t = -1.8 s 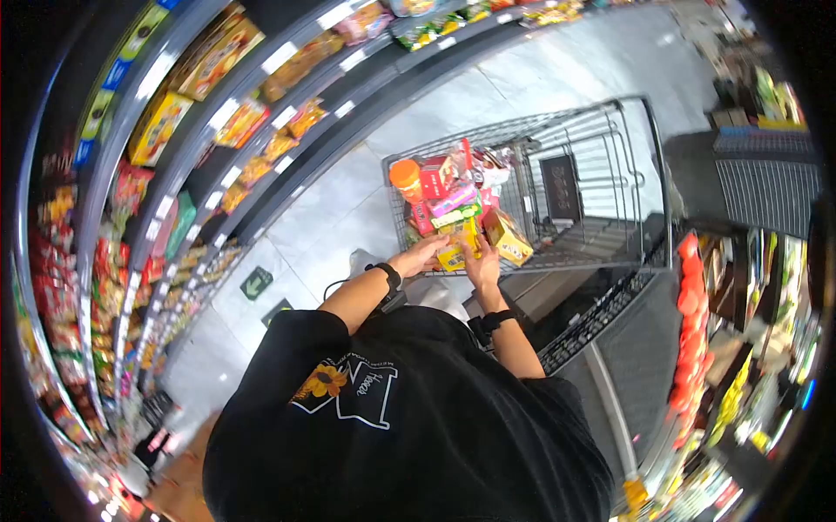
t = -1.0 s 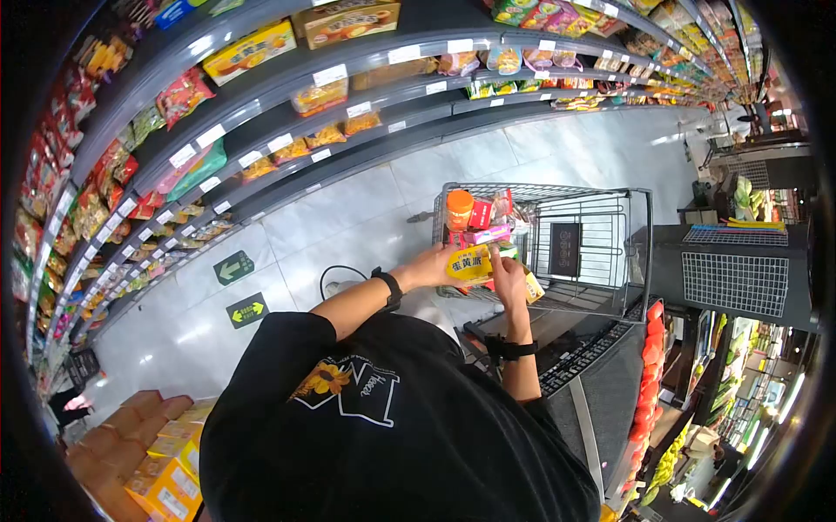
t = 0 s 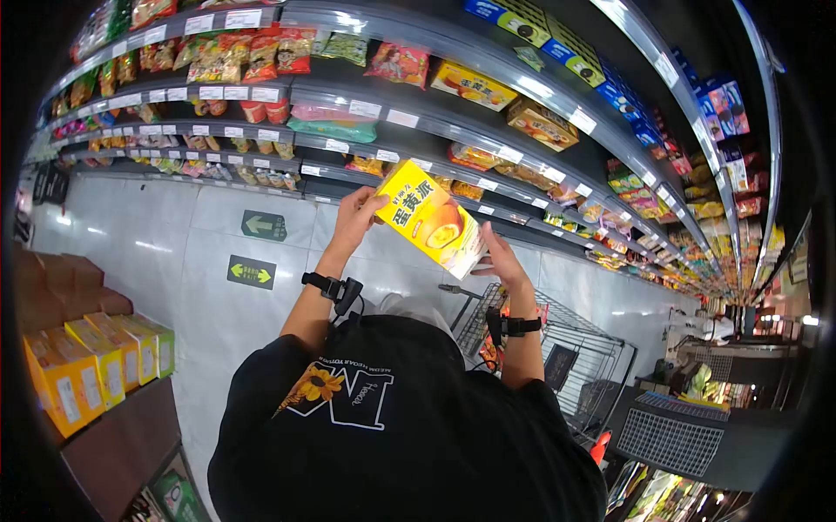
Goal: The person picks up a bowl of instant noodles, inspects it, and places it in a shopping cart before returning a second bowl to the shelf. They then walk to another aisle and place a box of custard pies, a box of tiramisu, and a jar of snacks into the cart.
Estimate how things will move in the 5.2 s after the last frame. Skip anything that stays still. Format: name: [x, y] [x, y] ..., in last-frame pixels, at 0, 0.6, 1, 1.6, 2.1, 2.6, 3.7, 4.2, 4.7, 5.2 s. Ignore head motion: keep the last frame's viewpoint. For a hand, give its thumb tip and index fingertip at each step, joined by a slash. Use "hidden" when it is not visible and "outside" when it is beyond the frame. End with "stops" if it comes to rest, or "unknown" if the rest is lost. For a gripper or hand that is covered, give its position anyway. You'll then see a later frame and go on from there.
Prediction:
yellow custard pie box: [430, 218] [463, 164] [491, 148] [503, 128] [498, 100] [476, 107] [481, 97] stops
left hand: [387, 199]/[388, 199] [422, 177]/[411, 150] [474, 154]/[467, 117] [475, 140]/[463, 108] [474, 98]/[470, 79] [449, 97]/[442, 93] [460, 122]/[448, 99] [440, 141]/[437, 121] [383, 243]/[380, 238] [424, 276]/[420, 270]
right hand: [485, 225]/[475, 231] [499, 180]/[513, 170] [517, 167]/[526, 155] [526, 148]/[525, 135] [523, 123]/[527, 113] [508, 125]/[511, 125] [504, 129]/[510, 124] [499, 170]/[505, 159] [484, 300]/[487, 295] [497, 345]/[498, 342]

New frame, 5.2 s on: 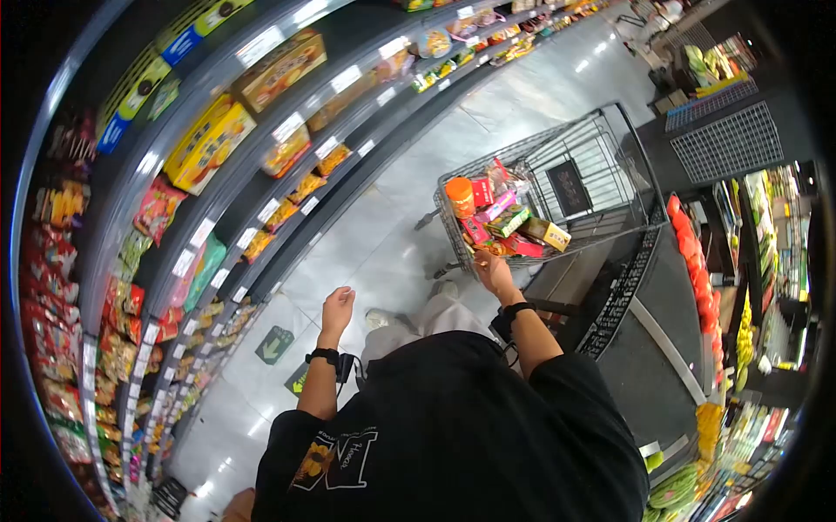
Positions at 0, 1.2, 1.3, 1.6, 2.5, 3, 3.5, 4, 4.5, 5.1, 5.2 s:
brown and cream tiramisu box: [547, 234] [566, 214] [569, 213] [555, 204] [458, 190] [353, 196] [308, 121] [297, 76] [289, 86] stops
left hand: [353, 292]/[349, 288] [522, 215]/[515, 214] [523, 215]/[515, 214] [536, 196]/[526, 189] [411, 208]/[400, 198] [316, 230]/[301, 213] [280, 161]/[259, 144] [277, 94]/[260, 98] [283, 98]/[257, 100] [279, 107]/[248, 109] [294, 111]/[272, 104]
right hand: [476, 262]/[476, 257] [571, 221]/[580, 204] [579, 214]/[586, 203] [588, 193]/[578, 200] [510, 184]/[507, 151] [406, 188]/[407, 163] [356, 115]/[359, 88] [322, 54]/[328, 45] [307, 53]/[316, 49] [314, 50]/[318, 44] [315, 44]/[314, 39]

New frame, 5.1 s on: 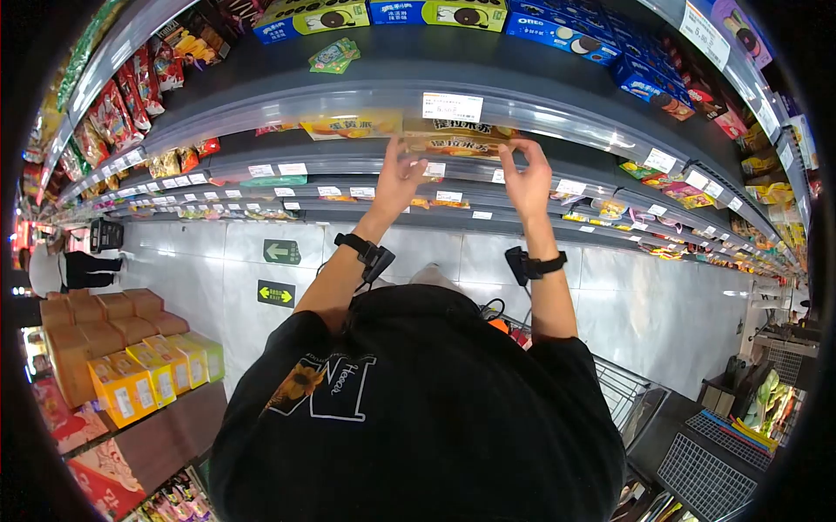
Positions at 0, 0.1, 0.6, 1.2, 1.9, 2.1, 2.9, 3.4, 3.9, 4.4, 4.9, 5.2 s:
orange snack jar: [498, 326] [498, 326] [498, 326] [498, 326] [498, 326] [498, 326] [493, 332] [496, 364] [401, 351] [285, 334] [213, 306] [187, 289]
left hand: [427, 165]/[404, 134] [432, 184]/[425, 154] [394, 272]/[405, 253] [370, 360]/[384, 350] [450, 398]/[462, 390] [479, 389]/[483, 382] [498, 350]/[500, 326] [493, 388]/[497, 358] [388, 377]/[368, 346] [247, 342]/[243, 320] [171, 315]/[179, 294] [152, 298]/[166, 281]
right hand: [502, 148]/[512, 143] [498, 163]/[504, 153] outside outside outside outside [522, 386]/[511, 379] [514, 370]/[493, 363] [417, 358]/[397, 348] [268, 359]/[275, 326] [196, 336]/[200, 301] [179, 321]/[168, 289]

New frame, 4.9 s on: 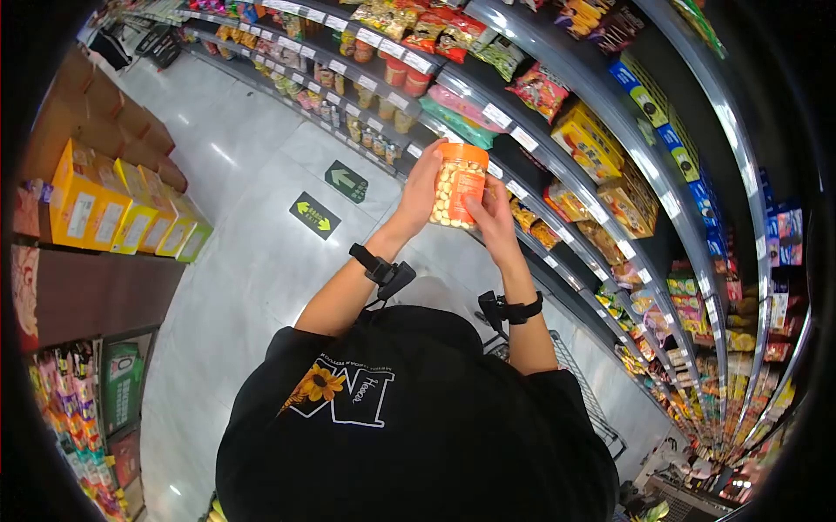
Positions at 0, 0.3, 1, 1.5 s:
orange snack jar: [458, 185] [430, 143] [425, 69] [377, 66]
left hand: [436, 152]/[450, 142] [406, 111]/[428, 115] [406, 35]/[441, 51] [367, 38]/[393, 51]
right hand: [464, 200]/[479, 172] [425, 165]/[454, 128] [447, 69]/[448, 62] [379, 56]/[396, 52]

